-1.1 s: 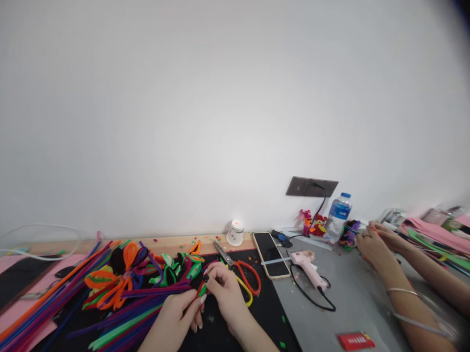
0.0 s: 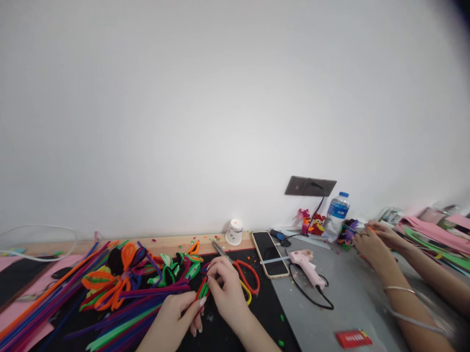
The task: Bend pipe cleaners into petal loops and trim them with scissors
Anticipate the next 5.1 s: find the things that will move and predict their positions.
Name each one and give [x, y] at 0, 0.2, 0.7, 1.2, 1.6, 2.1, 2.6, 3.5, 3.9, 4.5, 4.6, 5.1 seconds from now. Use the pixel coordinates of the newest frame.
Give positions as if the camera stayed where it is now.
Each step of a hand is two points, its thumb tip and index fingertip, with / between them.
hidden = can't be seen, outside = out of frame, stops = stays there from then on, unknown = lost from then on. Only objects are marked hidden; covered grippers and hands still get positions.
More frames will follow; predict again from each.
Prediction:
green and red pipe cleaner bundle: [203, 289] [202, 285] [202, 291] [202, 297] [201, 298] [199, 296] [199, 292] [207, 277] [206, 282] [206, 282] [207, 282] [203, 274]
left hand: [206, 295]/[200, 321] [206, 291]/[202, 312] [209, 297]/[208, 317] [209, 302]/[209, 313] [208, 298]/[202, 322] [207, 297]/[201, 323] [204, 295]/[199, 320] [199, 291]/[200, 304] [192, 292]/[193, 300] [194, 293]/[189, 304] [194, 293]/[190, 304] [192, 290]/[189, 300]
right hand: [212, 280]/[209, 282] [212, 270]/[209, 271] [204, 283]/[208, 289] [206, 289]/[206, 288] [205, 292]/[205, 294] [203, 294]/[205, 294] [205, 288]/[207, 295] unknown

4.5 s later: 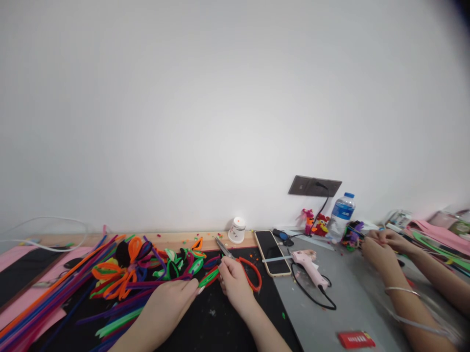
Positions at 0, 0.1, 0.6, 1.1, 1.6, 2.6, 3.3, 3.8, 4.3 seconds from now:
green and red pipe cleaner bundle: [209, 278] [210, 277] [207, 270] [209, 279] [206, 280] [207, 277] [210, 275] [211, 273] [204, 286]
left hand: [197, 287]/[193, 298] [197, 288]/[193, 298] [196, 284]/[192, 294] [200, 290]/[195, 301] [206, 289]/[204, 306] [209, 286]/[204, 304] [209, 286]/[206, 306] [208, 285]/[203, 296] [209, 291]/[206, 305]
right hand: [219, 261]/[224, 274] [220, 260]/[223, 273] [215, 262]/[219, 272] [214, 265]/[216, 275] [208, 274]/[211, 282] [207, 275]/[210, 279] [214, 265]/[220, 273] [219, 262]/[225, 269] [204, 283]/[211, 283]

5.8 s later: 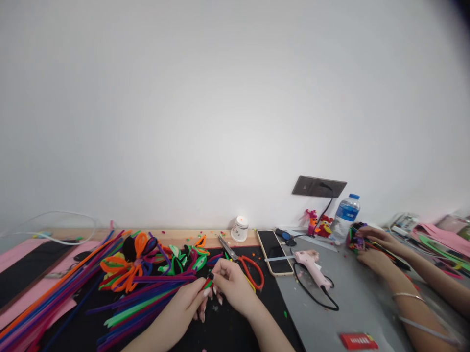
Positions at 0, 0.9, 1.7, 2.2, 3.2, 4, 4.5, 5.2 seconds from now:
left hand: [210, 289]/[206, 305] [211, 285]/[205, 303] [196, 296]/[205, 301] [209, 292]/[204, 313] [212, 285]/[204, 306] [208, 285]/[202, 309] [209, 296]/[200, 312] [202, 289]/[204, 301]
right hand: [212, 278]/[214, 279] [211, 279]/[211, 292] [214, 280]/[217, 293] [214, 282]/[219, 292] [215, 272]/[217, 288] [212, 277]/[216, 290] [208, 281]/[219, 296] [213, 280]/[215, 288]

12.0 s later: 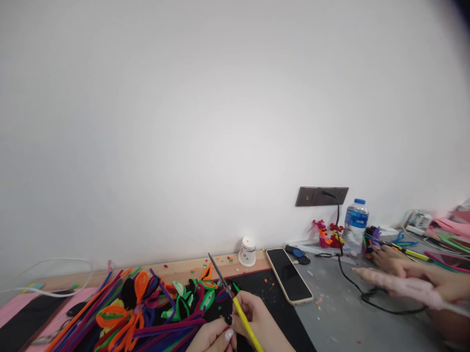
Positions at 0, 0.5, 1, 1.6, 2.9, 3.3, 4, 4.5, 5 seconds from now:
green and red pipe cleaner bundle: [227, 325] [229, 328] [228, 337] [219, 335] [215, 350] [215, 344] [203, 291] stops
scissors with red and yellow handles: [234, 302] [238, 301] [241, 304] [242, 299] [243, 304] [241, 303] [236, 313] stops
right hand: [225, 323]/[237, 318] [230, 319]/[233, 321] [229, 332]/[228, 320] [229, 313]/[230, 313] [224, 321]/[234, 328] [226, 316]/[234, 323] [235, 333]/[241, 323] [233, 335]/[242, 329] [234, 331]/[243, 330]

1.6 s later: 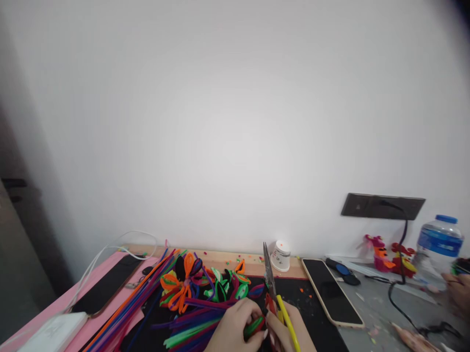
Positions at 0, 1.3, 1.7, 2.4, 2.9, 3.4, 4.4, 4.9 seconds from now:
green and red pipe cleaner bundle: [254, 327] [252, 338] [252, 333] [240, 283] stops
scissors with red and yellow handles: [275, 302] [276, 307] [274, 305] [268, 314] stops
left hand: [257, 334]/[262, 323] [264, 323]/[263, 344] [264, 317]/[262, 338] [241, 286]/[243, 289] [243, 287]/[246, 294] [243, 288]/[246, 296] [246, 289]/[249, 300] [248, 291]/[250, 304]
right hand: [265, 309]/[264, 310] [260, 315]/[270, 325] [262, 311]/[269, 321] [269, 332]/[275, 324] [267, 332]/[276, 330] [268, 329]/[277, 331] [269, 333]/[276, 326] [272, 327]/[276, 330]

